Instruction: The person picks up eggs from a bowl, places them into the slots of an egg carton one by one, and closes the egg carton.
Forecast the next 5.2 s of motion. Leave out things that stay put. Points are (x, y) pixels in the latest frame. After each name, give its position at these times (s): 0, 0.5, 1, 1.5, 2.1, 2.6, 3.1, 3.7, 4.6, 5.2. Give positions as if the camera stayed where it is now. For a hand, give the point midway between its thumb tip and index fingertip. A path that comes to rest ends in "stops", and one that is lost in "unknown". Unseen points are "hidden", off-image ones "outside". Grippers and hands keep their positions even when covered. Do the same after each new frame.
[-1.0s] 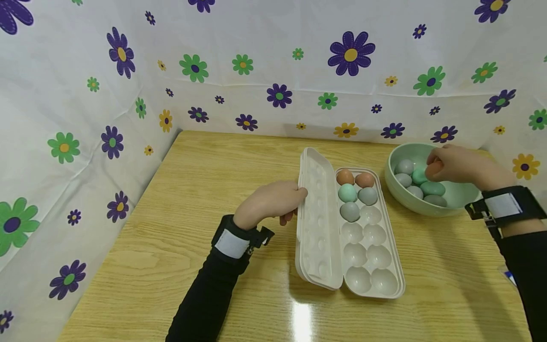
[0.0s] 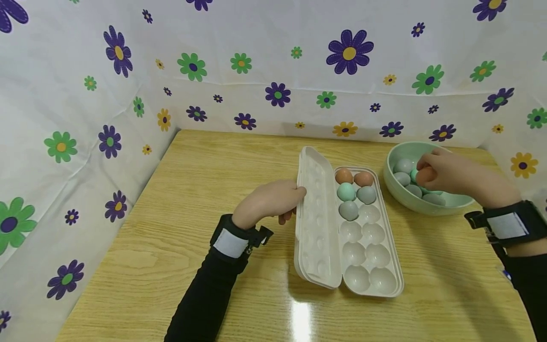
brown egg: (425, 176) (419, 181) (410, 189) (392, 199) (379, 206) (374, 206) (371, 208) stops
right hand: (404, 177) (396, 182) (387, 190) (374, 198) (359, 205) (354, 206) (352, 207) (351, 210) (351, 209) (351, 205)

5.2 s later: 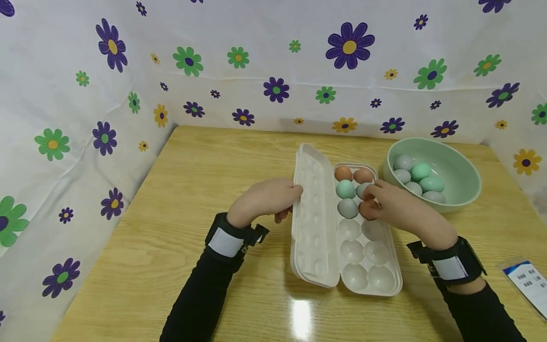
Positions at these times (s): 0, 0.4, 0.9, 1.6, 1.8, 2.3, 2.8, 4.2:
right hand: (350, 203) (350, 198) (355, 187) (370, 171) (376, 168) (389, 157) (396, 156) (401, 176)

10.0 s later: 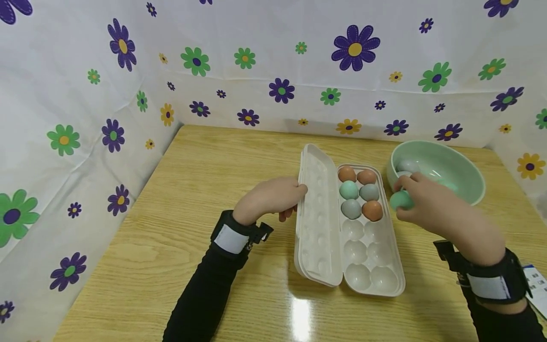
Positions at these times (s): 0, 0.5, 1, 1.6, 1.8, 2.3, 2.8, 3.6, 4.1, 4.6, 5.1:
mint green egg: (402, 200) (396, 205) (389, 208) (370, 216) (363, 220) (356, 227) stops
right hand: (379, 199) (374, 203) (366, 207) (349, 217) (344, 221) (338, 225) (335, 229) (335, 229) (336, 228) (337, 224) (359, 194)

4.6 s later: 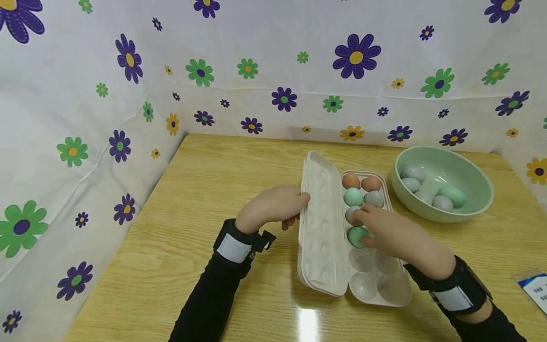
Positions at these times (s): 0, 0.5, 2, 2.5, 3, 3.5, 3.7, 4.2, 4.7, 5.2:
right hand: (341, 230) (363, 200) (392, 171) (397, 167) (395, 170) (392, 174) (393, 176) unknown

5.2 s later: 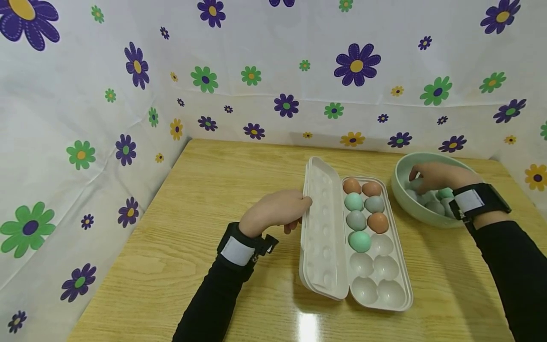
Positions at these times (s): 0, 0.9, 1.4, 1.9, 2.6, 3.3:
gray egg: (415, 183) (415, 182) (420, 178) (420, 178) (423, 184) (425, 189)

